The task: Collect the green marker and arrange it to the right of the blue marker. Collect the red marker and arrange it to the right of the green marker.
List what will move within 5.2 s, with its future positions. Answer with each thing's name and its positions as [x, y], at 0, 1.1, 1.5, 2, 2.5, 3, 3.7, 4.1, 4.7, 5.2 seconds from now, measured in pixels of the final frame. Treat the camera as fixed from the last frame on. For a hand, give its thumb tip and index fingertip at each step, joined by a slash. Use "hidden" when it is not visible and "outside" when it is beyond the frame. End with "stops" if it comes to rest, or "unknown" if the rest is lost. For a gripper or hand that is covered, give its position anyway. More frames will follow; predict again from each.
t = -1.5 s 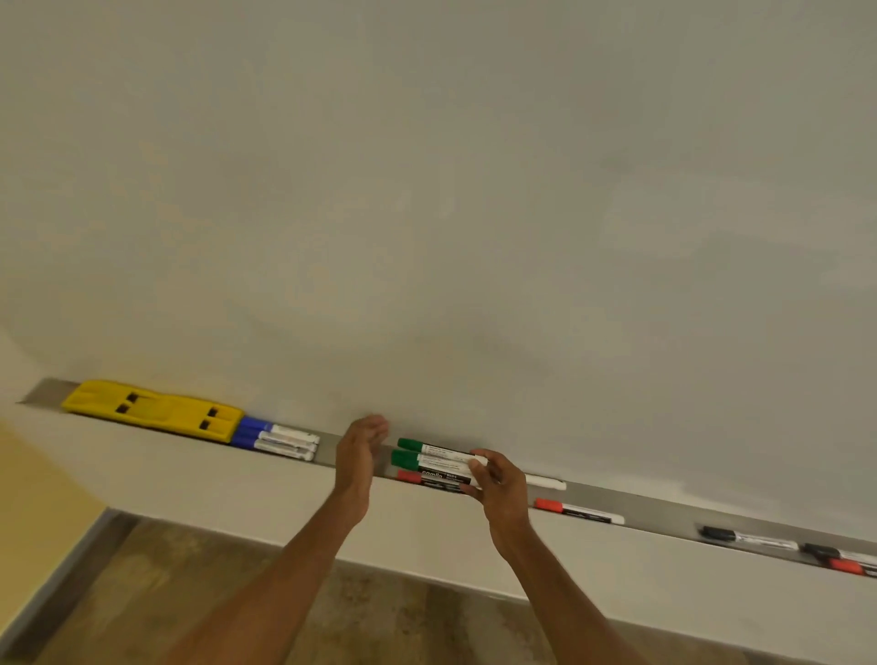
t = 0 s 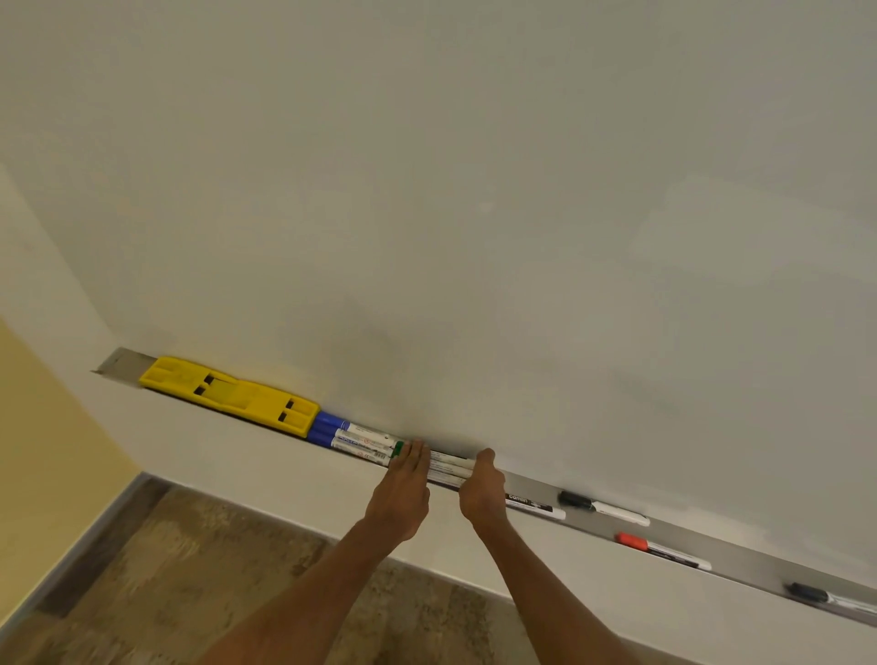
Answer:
red-capped marker: [522, 505] [522, 505] [531, 509] [521, 505] [524, 508] [535, 512] [559, 527] [593, 545] [617, 564] [697, 579]
left hand: [424, 478]/[421, 436] [425, 477]/[423, 436] [424, 481]/[424, 438] [431, 477]/[428, 439] [454, 471]/[459, 462] [454, 474]/[460, 470] [554, 497]/[549, 486] [587, 520]/[578, 501] [610, 536]/[597, 520] [678, 544]/[678, 535]
right hand: [479, 487]/[477, 465] [494, 484]/[488, 473] [485, 484]/[485, 474] [516, 486]/[509, 478] [548, 514]/[542, 510] [570, 522]/[553, 508] [603, 538]/[599, 526] [689, 558]/[677, 540] [710, 570]/[697, 558] [724, 582]/[711, 570]

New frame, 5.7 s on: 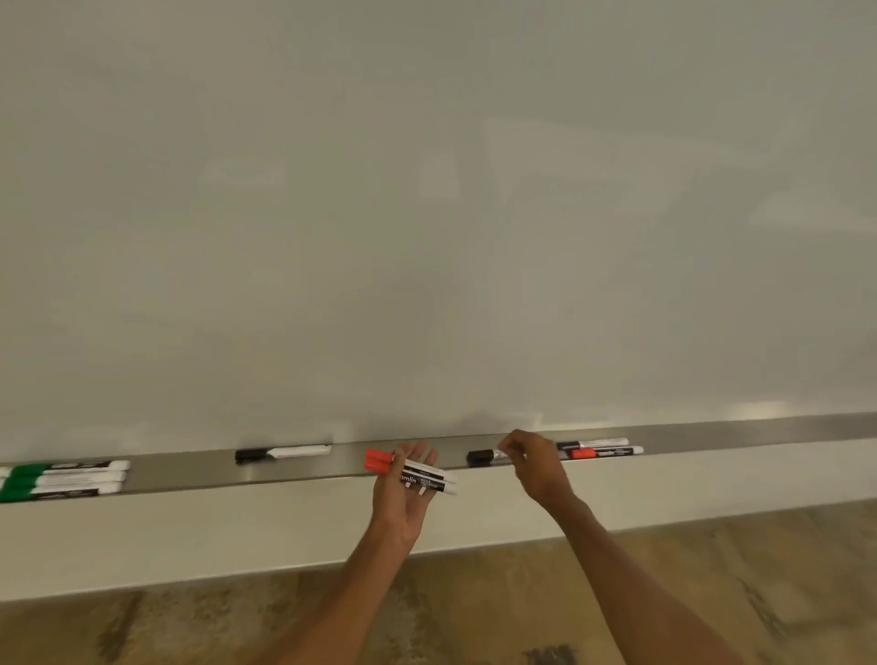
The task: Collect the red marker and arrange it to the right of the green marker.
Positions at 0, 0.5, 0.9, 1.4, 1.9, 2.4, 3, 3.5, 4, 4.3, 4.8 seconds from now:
red-capped marker: [410, 477] [445, 471] [442, 469] [452, 470] [459, 472] [402, 464] [291, 468] [225, 473] [196, 477] [188, 479] [186, 481]
red-capped marker: [411, 468] [446, 461] [443, 460] [454, 460] [462, 463] [406, 455] [294, 457] [227, 462] [202, 466] [192, 468] [190, 468]
red-capped marker: [606, 451] [609, 452] [604, 452] [566, 432] [473, 449] [411, 445] [299, 447] [234, 451] [203, 455] [193, 456] [192, 456]
left hand: [404, 456]/[416, 449] [441, 450]/[452, 444] [441, 447]/[452, 439] [456, 445]/[464, 436] [464, 447]/[465, 442] [397, 438]/[406, 432] [284, 444]/[299, 435] [132, 454]/[145, 438] [178, 481]/[182, 440] [170, 483]/[173, 440] [170, 484]/[170, 441]
right hand: [514, 452]/[502, 452] [623, 460]/[598, 446] [596, 454]/[580, 446] [549, 425]/[550, 418] [465, 445]/[462, 442] [432, 429]/[427, 431] [329, 449]/[323, 447] [261, 451]/[258, 447] [227, 453]/[227, 448] [220, 460]/[220, 450] [222, 475]/[228, 453]

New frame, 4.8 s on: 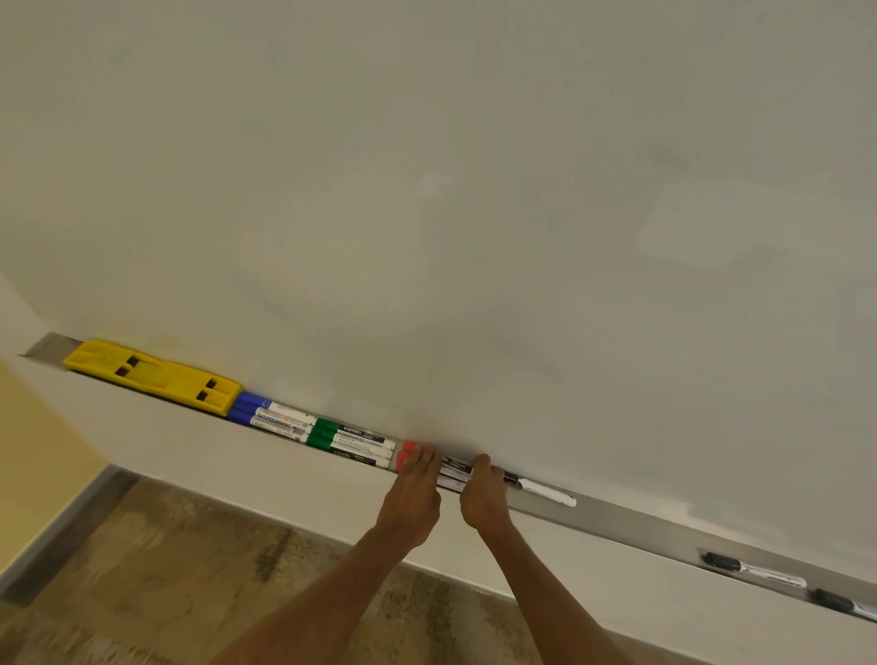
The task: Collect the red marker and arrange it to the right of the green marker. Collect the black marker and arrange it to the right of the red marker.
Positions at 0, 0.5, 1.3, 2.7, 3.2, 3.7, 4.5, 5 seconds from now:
black-capped marker: [534, 488] [534, 488] [535, 487] [578, 525] [604, 539] [595, 536] [638, 549] [636, 550]
black-capped marker: [755, 570] [755, 570] [755, 570] [755, 570] [760, 576] [743, 567] [635, 538] [631, 539]
left hand: [432, 482]/[435, 442] [429, 479]/[425, 442] [466, 484]/[468, 471] [573, 504]/[588, 496] [603, 520]/[610, 508] [598, 517]/[598, 506] [644, 529]/[643, 515] [645, 534]/[643, 522]
right hand: [477, 490]/[478, 469] [477, 486]/[473, 476] [546, 499]/[537, 477] [694, 540]/[679, 531] [800, 599]/[765, 564] [780, 592]/[751, 555] [654, 538]/[644, 533] [781, 564]/[766, 558]

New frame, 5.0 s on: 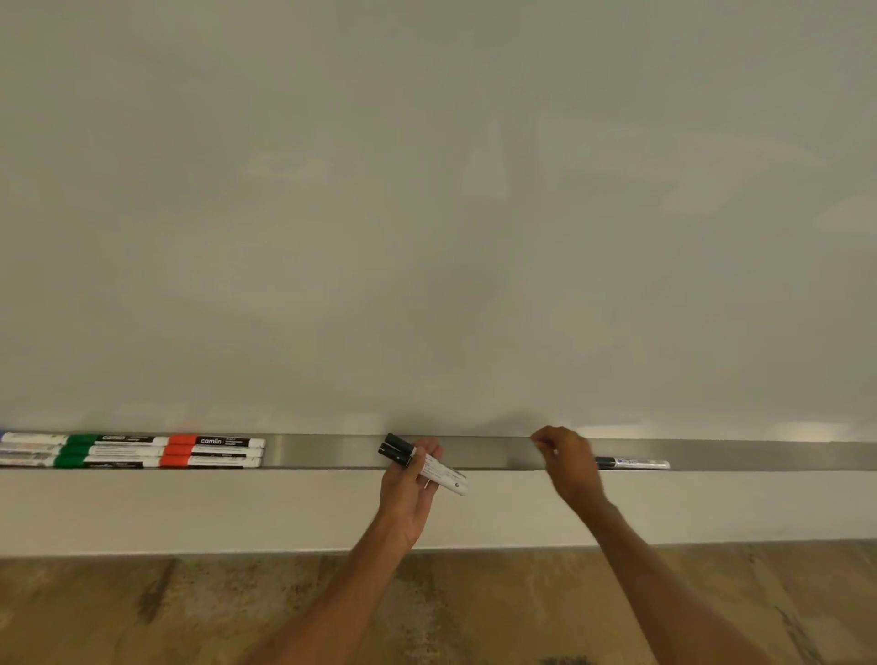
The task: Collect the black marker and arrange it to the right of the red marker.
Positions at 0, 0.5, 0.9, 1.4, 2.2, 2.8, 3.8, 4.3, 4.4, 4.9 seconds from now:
black-capped marker: [422, 470] [425, 468] [418, 467] [422, 473] [376, 480] [297, 463] [317, 459] [308, 460] stops
black-capped marker: [426, 462] [429, 460] [421, 459] [426, 463] [383, 472] [302, 454] [319, 449] [310, 450] stops
black-capped marker: [629, 463] [625, 465] [588, 466] [506, 445] [395, 462] [310, 440] [325, 439] [314, 441] stops
left hand: [424, 454]/[430, 443] [424, 451]/[429, 441] [416, 450]/[419, 441] [425, 456]/[429, 445] [384, 459]/[387, 453] [300, 444]/[308, 438] [284, 446]/[292, 418] [291, 461]/[297, 422] stops
right hand: [542, 445]/[533, 443] [633, 472]/[610, 461] [591, 466]/[575, 461] [496, 442]/[488, 436] [390, 453]/[378, 449] [344, 444]/[348, 440] [355, 442]/[356, 436] [351, 446]/[353, 439] [351, 454]/[351, 441] [360, 461]/[355, 453]

